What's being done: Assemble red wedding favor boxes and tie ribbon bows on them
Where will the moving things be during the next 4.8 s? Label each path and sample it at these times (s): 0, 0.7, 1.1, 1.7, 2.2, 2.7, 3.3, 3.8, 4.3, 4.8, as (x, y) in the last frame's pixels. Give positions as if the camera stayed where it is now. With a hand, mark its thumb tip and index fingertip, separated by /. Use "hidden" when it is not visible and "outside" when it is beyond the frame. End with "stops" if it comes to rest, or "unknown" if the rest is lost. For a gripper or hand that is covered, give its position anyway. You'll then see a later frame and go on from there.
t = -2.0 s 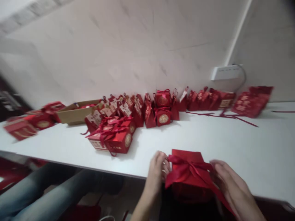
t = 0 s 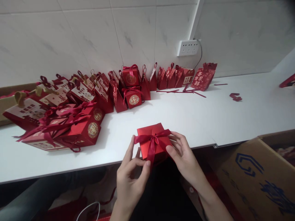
red favor box with ribbon bow and cord handles: (153, 143) (153, 141) (155, 141) (158, 141) (157, 141) (156, 142) (156, 143) (158, 142) (174, 153) (180, 169)
left hand: (149, 162)/(150, 169) (149, 166)/(149, 169) (155, 131)/(145, 120) (159, 134)/(150, 125) (158, 132)/(149, 126) (139, 125)/(138, 124) (141, 135)/(139, 145) (145, 132)/(143, 136) (176, 176)/(185, 183) (180, 196)/(190, 212)
right hand: (168, 145)/(170, 132) (151, 157)/(151, 163) (155, 157)/(157, 166) (186, 148)/(173, 169) (177, 152)/(176, 166) (173, 124)/(173, 135) (169, 128)/(173, 138) (170, 160)/(172, 119) (169, 161)/(189, 129) (177, 174)/(209, 144)

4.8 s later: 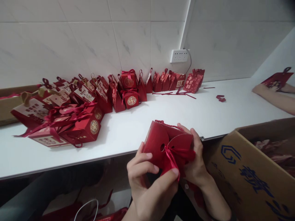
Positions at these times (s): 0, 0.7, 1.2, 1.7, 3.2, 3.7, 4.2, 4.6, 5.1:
red favor box with ribbon bow and cord handles: (169, 149) (220, 142) hidden outside hidden hidden hidden hidden hidden
left hand: (168, 165)/(174, 174) (163, 141)/(160, 144) (280, 182)/outside outside outside outside (166, 123)/(171, 120) (130, 111)/(135, 107) (82, 118)/(80, 113)
right hand: (168, 157)/(190, 129) (254, 143)/(209, 136) unknown

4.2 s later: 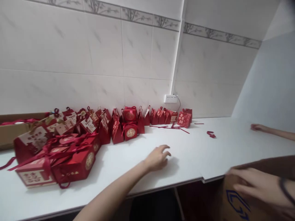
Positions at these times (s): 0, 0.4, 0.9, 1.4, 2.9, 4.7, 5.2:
red favor box with gold emblem and bow: (76, 163) (76, 163) (79, 159) (119, 155) (139, 141) (136, 142) (128, 141)
left hand: (165, 159)/(170, 156) (130, 143)/(135, 140) (88, 149)/(86, 144) (89, 158)/(88, 154) (138, 143)/(136, 133) (136, 139)/(132, 144) (134, 139)/(133, 145)
right hand: (229, 183)/(225, 177) (140, 138)/(141, 141) (140, 142)/(140, 144) (140, 141)/(139, 144) (145, 138)/(143, 132) unknown

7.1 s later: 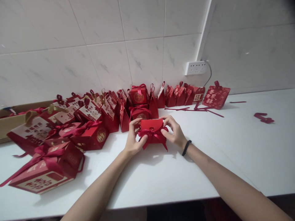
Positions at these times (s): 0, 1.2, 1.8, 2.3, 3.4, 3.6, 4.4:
left hand: (147, 134)/(141, 120) (145, 131)/(141, 116) (150, 135)/(142, 119) (153, 140)/(145, 120) (151, 142)/(142, 118) (152, 144)/(140, 116) (151, 146)/(139, 117)
right hand: (162, 130)/(165, 128) (154, 138)/(160, 114) (155, 133)/(158, 119) (155, 133)/(158, 119) (155, 140)/(159, 115) (155, 141)/(158, 115) (156, 144)/(159, 118)

